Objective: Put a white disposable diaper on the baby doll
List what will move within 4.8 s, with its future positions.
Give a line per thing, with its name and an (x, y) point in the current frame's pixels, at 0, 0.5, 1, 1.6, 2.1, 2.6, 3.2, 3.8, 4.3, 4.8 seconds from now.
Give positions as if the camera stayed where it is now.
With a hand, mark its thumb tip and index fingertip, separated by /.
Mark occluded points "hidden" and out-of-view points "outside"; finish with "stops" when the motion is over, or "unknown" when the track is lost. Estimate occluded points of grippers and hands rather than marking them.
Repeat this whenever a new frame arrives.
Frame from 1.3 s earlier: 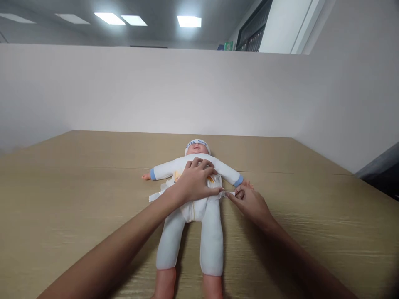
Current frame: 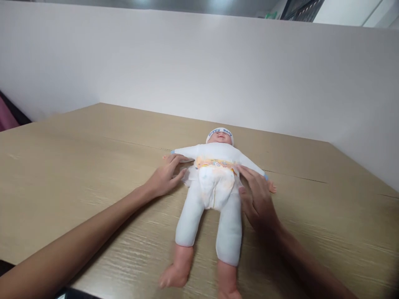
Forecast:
left hand: (187, 168)/(190, 161) (182, 175)/(175, 177) (211, 156)/(206, 167) (202, 157)/(198, 160) (206, 232)/(196, 234) (206, 203)/(195, 208) (205, 202)/(199, 204) (207, 198)/(202, 189) (204, 190)/(204, 191) (204, 191)/(202, 190)
right hand: (240, 186)/(236, 167) (200, 169)/(200, 167) (203, 164)/(205, 148) (217, 159)/(209, 151) (228, 229)/(226, 232) (221, 210)/(222, 213) (218, 213)/(217, 207) (225, 207)/(227, 203) (225, 200)/(227, 205) (227, 201)/(227, 202)

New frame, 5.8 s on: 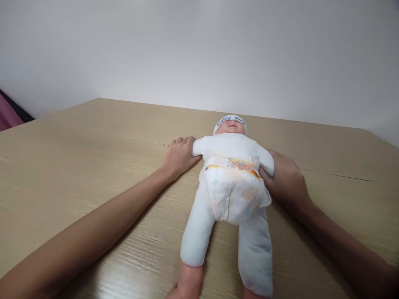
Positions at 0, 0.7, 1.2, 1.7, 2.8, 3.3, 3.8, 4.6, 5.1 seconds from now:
baby doll in white outfit: (231, 179) hidden hidden hidden outside hidden hidden hidden hidden
white disposable diaper: (233, 189) hidden hidden hidden hidden hidden outside hidden hidden
left hand: (199, 154)/(195, 144) outside unknown
right hand: (260, 165)/(263, 153) outside/(361, 278) outside unknown

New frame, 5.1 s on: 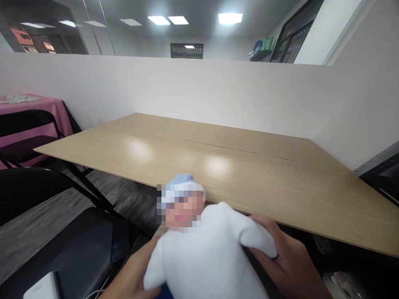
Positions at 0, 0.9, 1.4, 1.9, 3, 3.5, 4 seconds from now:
baby doll in white outfit: (212, 270) (220, 182) (220, 157) (221, 148) (221, 143) stops
white disposable diaper: (212, 212) (212, 212) (212, 212) (212, 212) (212, 212) (220, 229) (233, 209)
left hand: (175, 268)/(180, 247) (196, 165)/(189, 164) (202, 145)/(196, 143) (201, 139)/(197, 134) (205, 237)/(201, 242) unknown
right hand: (247, 236)/(245, 222) (246, 176)/(252, 182) (239, 153)/(244, 155) (241, 147)/(244, 144) (241, 228)/(241, 226) (227, 239)/(223, 239) (229, 239)/(232, 237)

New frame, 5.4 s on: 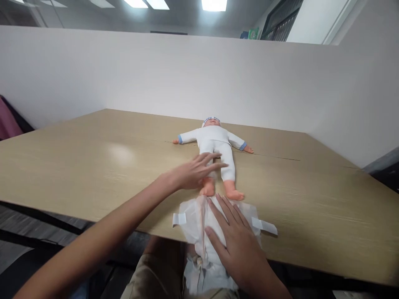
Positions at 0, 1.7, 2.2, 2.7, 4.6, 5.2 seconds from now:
baby doll in white outfit: (214, 145) (218, 126) (214, 129) (213, 141) (211, 151) (211, 151)
white disposable diaper: (215, 237) (209, 172) (210, 170) (211, 167) (211, 149) (211, 160)
left hand: (203, 179)/(225, 168) (229, 127)/(232, 118) (229, 134)/(234, 123) (227, 159)/(235, 147) (207, 132)/(205, 139) (216, 134)/(215, 134)
right hand: (209, 226)/(207, 200) (201, 147)/(201, 140) unknown

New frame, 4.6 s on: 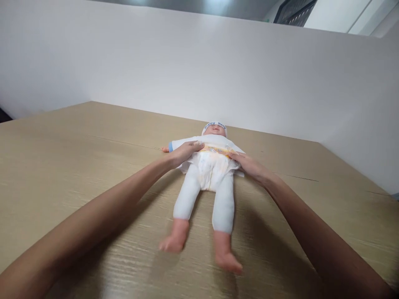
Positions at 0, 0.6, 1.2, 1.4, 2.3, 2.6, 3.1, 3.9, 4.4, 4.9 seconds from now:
white disposable diaper: (211, 167) (211, 179) (211, 182) (211, 182) (214, 183) (210, 178) (206, 180) (210, 180) (207, 180) (212, 180)
left hand: (208, 144)/(205, 151) (220, 150)/(219, 148) (238, 179)/(232, 166) (236, 180)/(231, 163) (224, 166)/(228, 154) (185, 165)/(187, 161) (177, 169)/(167, 172) (201, 151)/(196, 155) (193, 166)/(192, 166) (205, 200)/(191, 198)
right hand: (225, 151)/(221, 156) (242, 182)/(244, 184) (240, 183)/(249, 192) (250, 176)/(258, 189) (231, 184)/(224, 164) (232, 182)/(226, 164) (193, 163)/(193, 163) (203, 154)/(199, 146) (218, 186)/(211, 182) (214, 202)/(219, 209)

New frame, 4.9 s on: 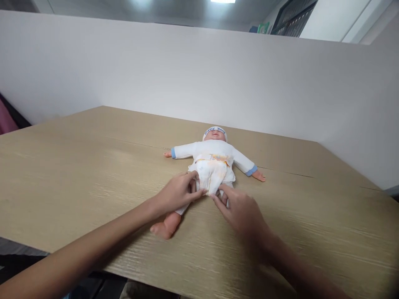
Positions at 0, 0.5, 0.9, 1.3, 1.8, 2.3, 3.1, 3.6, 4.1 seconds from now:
baby doll in white outfit: (213, 167) (213, 167) (213, 167) (213, 167) (213, 167) (213, 167) (222, 177) outside outside
white disposable diaper: (213, 174) (212, 175) (211, 176) (211, 177) (211, 176) (212, 177) (225, 190) hidden outside
left hand: (207, 191)/(195, 189) (204, 190)/(200, 190) (202, 189)/(194, 186) (203, 187)/(194, 177) (205, 183)/(204, 182) (197, 180)/(193, 174) (191, 161)/(184, 156) outside outside
right hand: (215, 193)/(219, 199) (213, 200)/(212, 196) (216, 193)/(221, 190) (219, 191)/(222, 191) (217, 189)/(219, 194) (227, 195)/(224, 192) (246, 161)/(245, 159) outside outside

